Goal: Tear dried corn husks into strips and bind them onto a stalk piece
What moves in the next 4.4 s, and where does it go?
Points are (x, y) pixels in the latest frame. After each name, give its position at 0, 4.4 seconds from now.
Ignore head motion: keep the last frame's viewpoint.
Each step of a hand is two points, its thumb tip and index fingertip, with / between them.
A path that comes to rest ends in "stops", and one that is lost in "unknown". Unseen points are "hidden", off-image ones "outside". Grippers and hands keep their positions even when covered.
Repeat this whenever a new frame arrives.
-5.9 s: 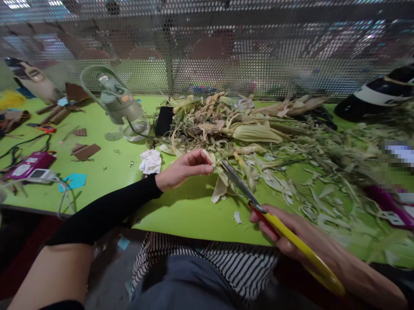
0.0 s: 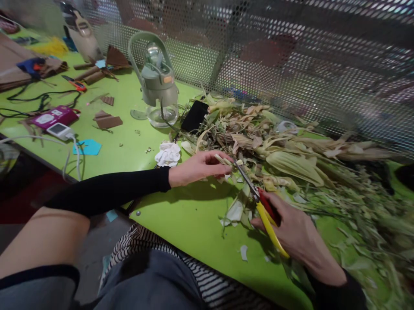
left hand: (234, 168)/(232, 166) (234, 161)/(229, 156)

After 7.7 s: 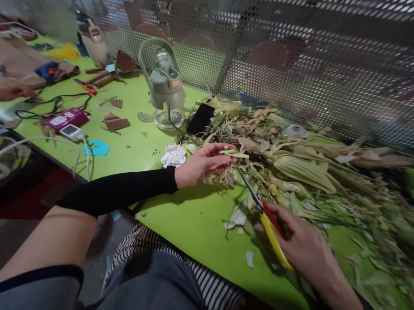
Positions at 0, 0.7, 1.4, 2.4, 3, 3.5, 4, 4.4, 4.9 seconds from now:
scissors with red and yellow handles: (264, 214) (255, 217) stops
small stalk piece with husk strips: (234, 154) (246, 180) (238, 185) (238, 186) (241, 174) (238, 177) (239, 186) (242, 177) (242, 169)
left hand: (231, 158)/(235, 148) (251, 188)/(247, 177) (245, 192)/(234, 192) (248, 178)/(230, 187) (247, 183)/(239, 178) (246, 181)/(238, 176) (250, 181)/(234, 185) (238, 174)/(239, 176) (231, 167)/(240, 162)
right hand: (254, 217)/(256, 207) (251, 185)/(254, 199) (243, 191)/(248, 210) (251, 186)/(259, 206) (245, 181)/(254, 198) (241, 182)/(247, 197) (240, 185)/(240, 187) (246, 174)/(245, 175) (237, 179)/(241, 175)

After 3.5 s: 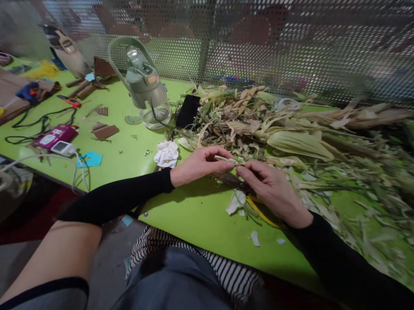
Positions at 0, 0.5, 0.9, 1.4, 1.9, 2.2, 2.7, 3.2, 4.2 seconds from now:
small stalk piece with husk strips: (231, 161) (233, 170) (236, 161) (235, 153) (242, 154) (240, 157) (235, 157) (235, 163) (225, 175)
left hand: (238, 163)/(231, 160) (242, 163)/(229, 170) (231, 159)/(233, 161) (223, 153)/(232, 147) (227, 160)/(231, 153) (236, 162)/(235, 154) (236, 158)/(234, 155) (235, 161)/(222, 176) (230, 163)/(227, 177)
right hand: (234, 165)/(243, 179) (234, 169)/(235, 171) (239, 157)/(239, 158) (230, 163)/(235, 159) (238, 160)/(249, 149) (232, 168)/(238, 154) (239, 162)/(239, 162) (239, 164)/(240, 165) (238, 165)/(238, 154)

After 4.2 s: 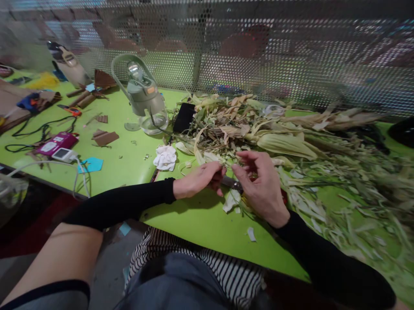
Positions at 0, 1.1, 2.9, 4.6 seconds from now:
small stalk piece with husk strips: (220, 175) (224, 169) (241, 170) (222, 159)
left hand: (224, 164)/(222, 176) (228, 167)/(231, 178) (240, 172)/(240, 187) (229, 160)/(236, 163)
right hand: (232, 165)/(231, 155) (231, 166)/(226, 161) (239, 159)/(242, 171) (225, 163)/(226, 159)

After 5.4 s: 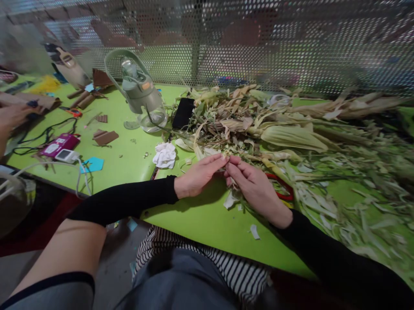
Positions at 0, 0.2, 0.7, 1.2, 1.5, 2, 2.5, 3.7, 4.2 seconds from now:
scissors with red and yellow handles: (267, 185) (267, 185) (267, 185) (267, 185) (267, 185) (267, 185) (267, 185) (267, 185) (248, 186)
small stalk piece with husk strips: (226, 158) (228, 162) (237, 159) (230, 154) (243, 151) (237, 151) (245, 134) (248, 138) (246, 139)
left hand: (234, 155)/(232, 163) (234, 154)/(236, 163) (235, 154)/(235, 152) (237, 137)/(235, 139) (243, 146)/(239, 145) (240, 147)/(239, 146) (254, 128)/(251, 127) (255, 129)/(251, 134) (254, 131)/(251, 132)
right hand: (223, 163)/(222, 173) (224, 169)/(229, 183) (236, 155)/(237, 165) (232, 155)/(239, 166) (242, 152)/(250, 166) (272, 126)/(275, 141) (248, 143)/(250, 145) (257, 156)/(261, 162) (269, 197)/(261, 187)

